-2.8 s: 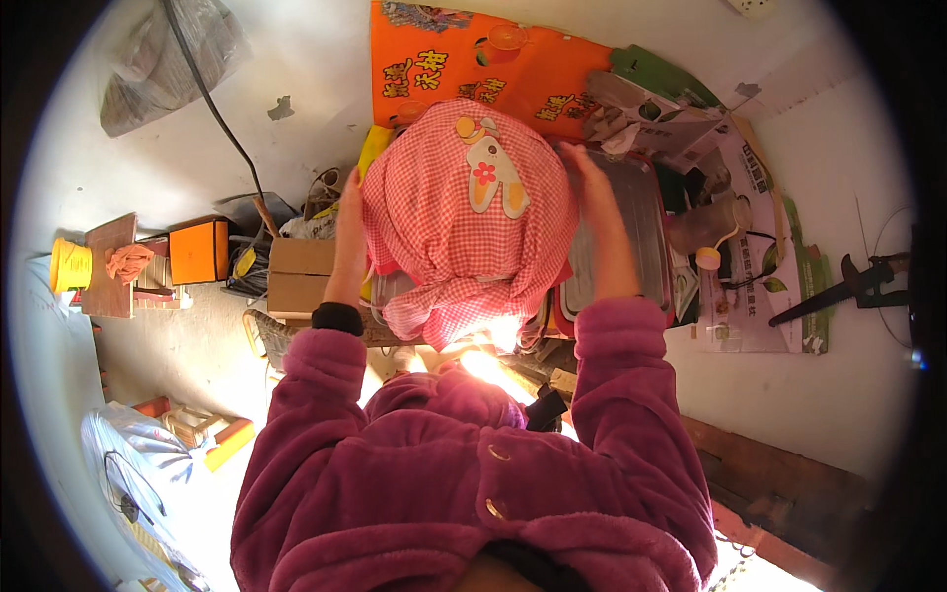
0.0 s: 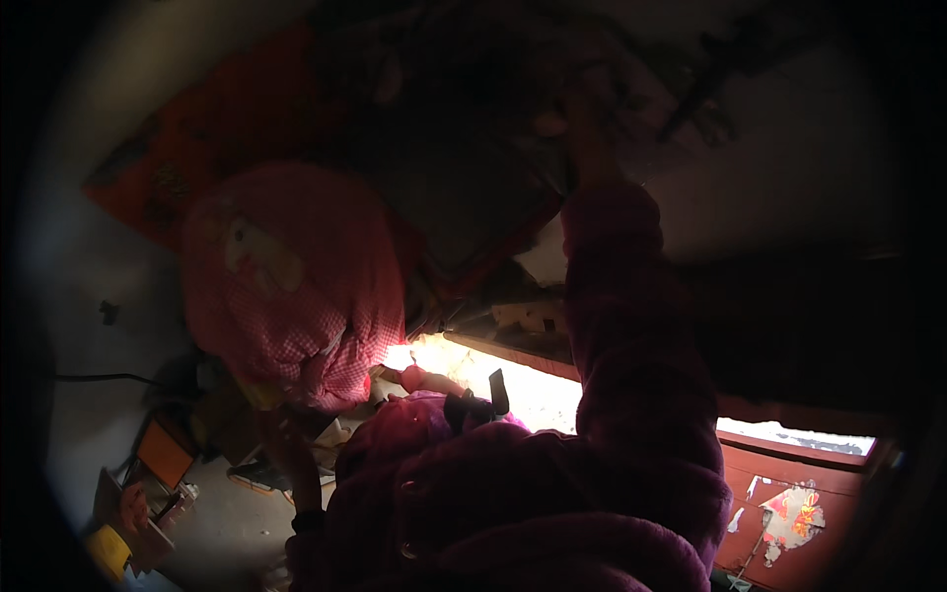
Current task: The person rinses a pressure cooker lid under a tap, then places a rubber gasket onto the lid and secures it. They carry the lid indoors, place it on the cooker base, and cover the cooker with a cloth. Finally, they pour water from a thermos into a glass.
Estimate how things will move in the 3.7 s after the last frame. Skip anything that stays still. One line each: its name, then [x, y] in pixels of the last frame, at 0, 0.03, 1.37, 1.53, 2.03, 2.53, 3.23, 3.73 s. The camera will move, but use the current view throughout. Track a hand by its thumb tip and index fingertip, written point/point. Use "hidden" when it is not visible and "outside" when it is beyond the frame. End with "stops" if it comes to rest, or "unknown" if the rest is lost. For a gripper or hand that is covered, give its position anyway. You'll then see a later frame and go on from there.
clear plastic bottle with yellow tethered cap: hidden hidden [495, 295] [492, 363] [570, 444] [653, 449] [722, 390] [750, 330]
left hand: [287, 426]/[271, 405] [288, 429]/[270, 408] [339, 433]/[338, 419] [385, 435]/[389, 422] [549, 469]/[557, 460] [614, 451]/[618, 443] [702, 351]/[701, 347] [749, 340]/[743, 342]
right hand: [563, 101]/[562, 103] [561, 94]/[560, 97] [551, 277]/[555, 288] [543, 357]/[549, 367] [596, 455]/[595, 459] [661, 457]/[656, 460] [732, 402]/[730, 399] [752, 342]/[750, 338]

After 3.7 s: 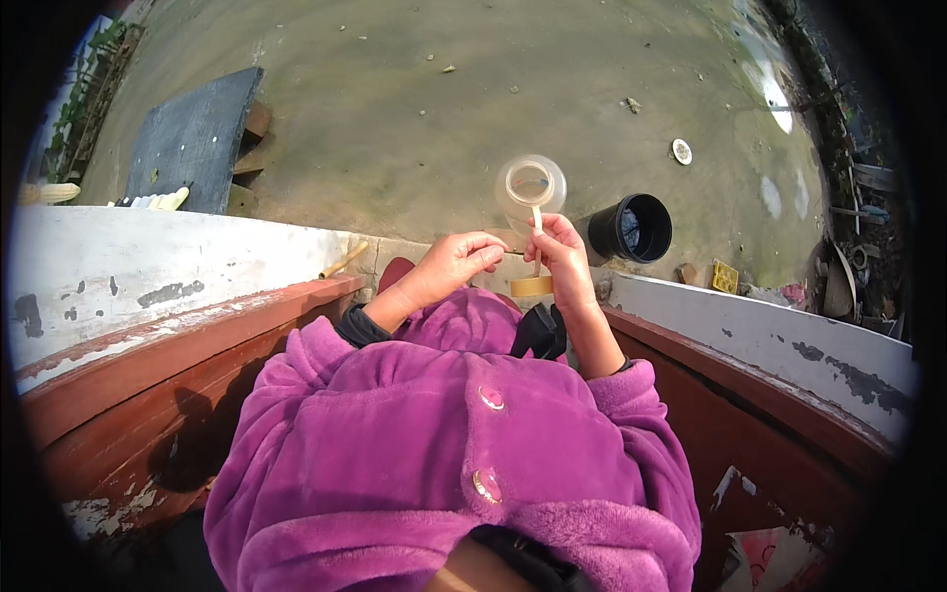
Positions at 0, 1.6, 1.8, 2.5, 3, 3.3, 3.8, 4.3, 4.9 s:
clear plastic bottle with yellow tethered cap: [530, 192] [315, 60] [308, 47] [261, 17] [245, 18] [207, 16] [179, 19] [166, 29] [149, 23]
left hand: [496, 248]/[498, 254] [317, 64]/[321, 62] [310, 49]/[312, 47] [266, 16]/[268, 14] [247, 18]/[248, 16] [211, 15]/[212, 13] [182, 17]/[183, 16] [167, 27]/[169, 26] [150, 22]/[152, 20]
right hand: [535, 228]/[530, 220] outside outside outside unknown

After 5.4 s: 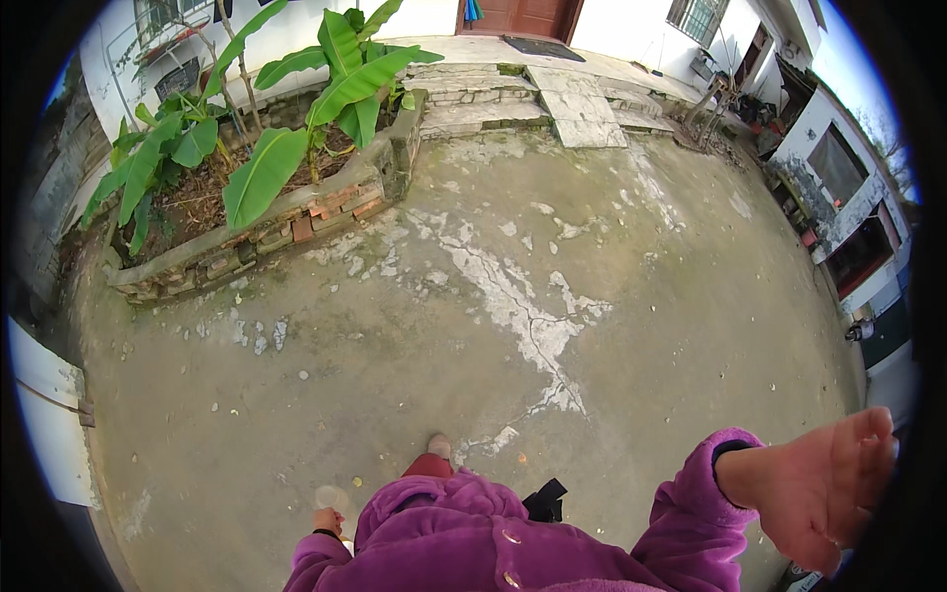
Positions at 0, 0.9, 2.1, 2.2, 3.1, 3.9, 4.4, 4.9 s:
clear plastic bottle with yellow tethered cap: [330, 500] [467, 140] [507, 19] [507, 14] outside outside stops
red-brown metal door with lever handle: [525, 16] [525, 16] [525, 16] [525, 16] [525, 16] [525, 16] [525, 16] outside
left hand: [333, 509]/[339, 512] [464, 145]/[469, 149] [503, 19]/[504, 20] [503, 15]/[504, 17] outside outside stops

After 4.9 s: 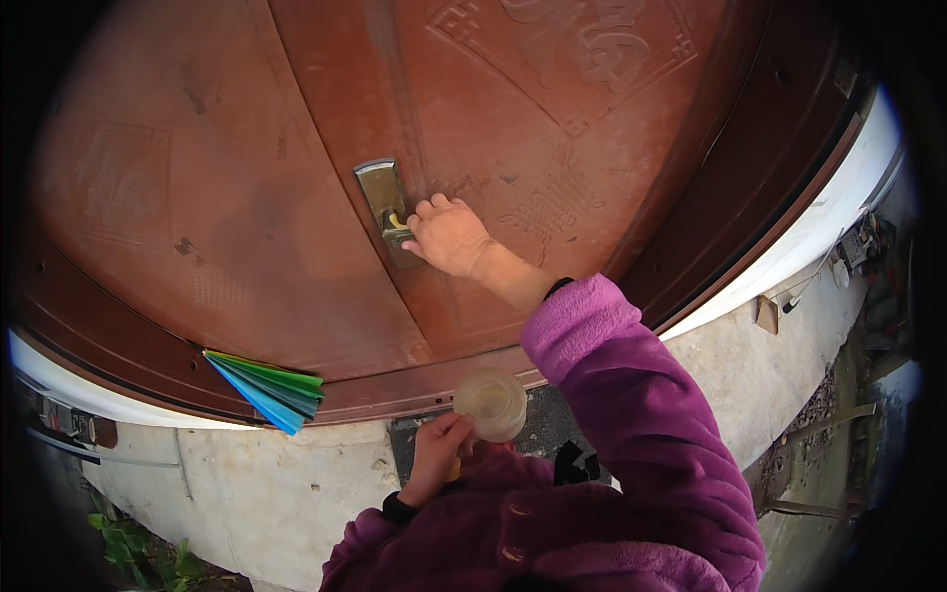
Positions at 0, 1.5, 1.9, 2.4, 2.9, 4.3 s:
clear plastic bottle with yellow tethered cap: [490, 404] [468, 164] [441, 114] [460, 65] [472, 39] outside
red-brown metal door with lever handle: [533, 155] [588, 72] [622, 73] [636, 129] stops
left hand: [468, 418]/[471, 439] [463, 168]/[470, 179] [438, 118]/[442, 128] [452, 67]/[454, 74] [464, 38]/[466, 43] outside
right hand: [411, 243]/[419, 227] [492, 97]/[502, 99] [560, 79]/[565, 84] [614, 89]/[626, 93] [536, 69]/[543, 71] [521, 50]/[521, 53]

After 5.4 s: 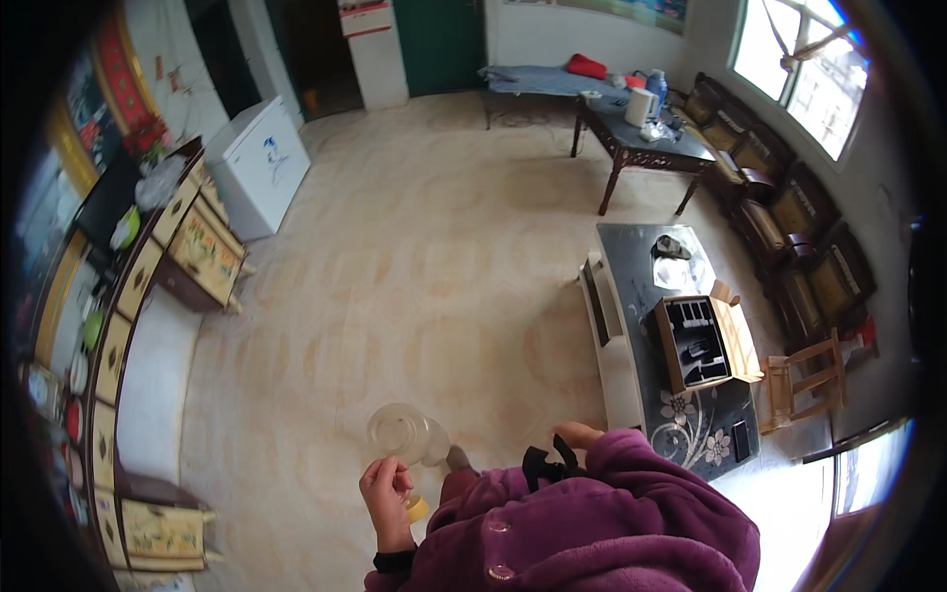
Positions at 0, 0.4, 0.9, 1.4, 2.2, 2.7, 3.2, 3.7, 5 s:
clear plastic bottle with yellow tethered cap: [408, 435] [418, 263] [444, 162] [506, 108] [636, 96] [683, 109] [703, 125] stops
left hand: [393, 461]/[404, 474] [400, 274]/[402, 284] [428, 162]/[428, 166] [493, 105]/[492, 108] [628, 96]/[626, 97] [678, 112]/[677, 114] [700, 126]/[701, 130] [703, 127]/[705, 130] [704, 133]/[706, 137]
right hand: [555, 441]/[555, 440] [582, 436]/[583, 442] [536, 265]/[539, 273] [560, 283]/[560, 290] [643, 215]/[643, 221] [679, 240]/[678, 246] [742, 247]/[742, 251] [747, 204]/[746, 206] [698, 132]/[696, 136]

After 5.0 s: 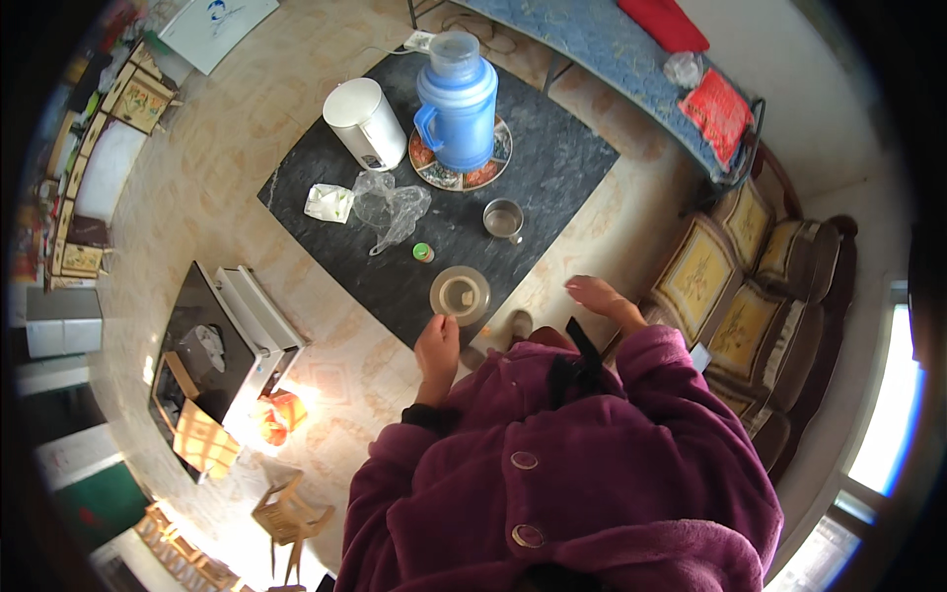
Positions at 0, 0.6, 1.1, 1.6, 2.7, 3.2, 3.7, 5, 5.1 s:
blue thermos flask: [457, 111] [458, 107] [461, 98] [477, 88] [524, 108] [525, 127] [509, 126] [561, 163] [563, 165]
translucent thermos cup lid: [454, 55] [454, 55] [453, 52] [457, 12] [345, 276] [389, 313] [410, 286] [427, 280] [427, 280]
left hand: [450, 318]/[448, 329] [452, 337]/[436, 340] [520, 384]/[508, 393] [496, 349]/[486, 352] [313, 267]/[310, 273] [365, 320]/[392, 320] [379, 289]/[404, 299] [552, 192]/[520, 180] [555, 198]/[524, 187]
right hand: [568, 289]/[566, 288] [408, 165]/[421, 139] [421, 118]/[418, 137] [494, 53]/[505, 80] [573, 65]/[598, 93] [554, 83]/[588, 100] [532, 82]/[568, 101] [575, 135]/[601, 130] [577, 137]/[601, 130]

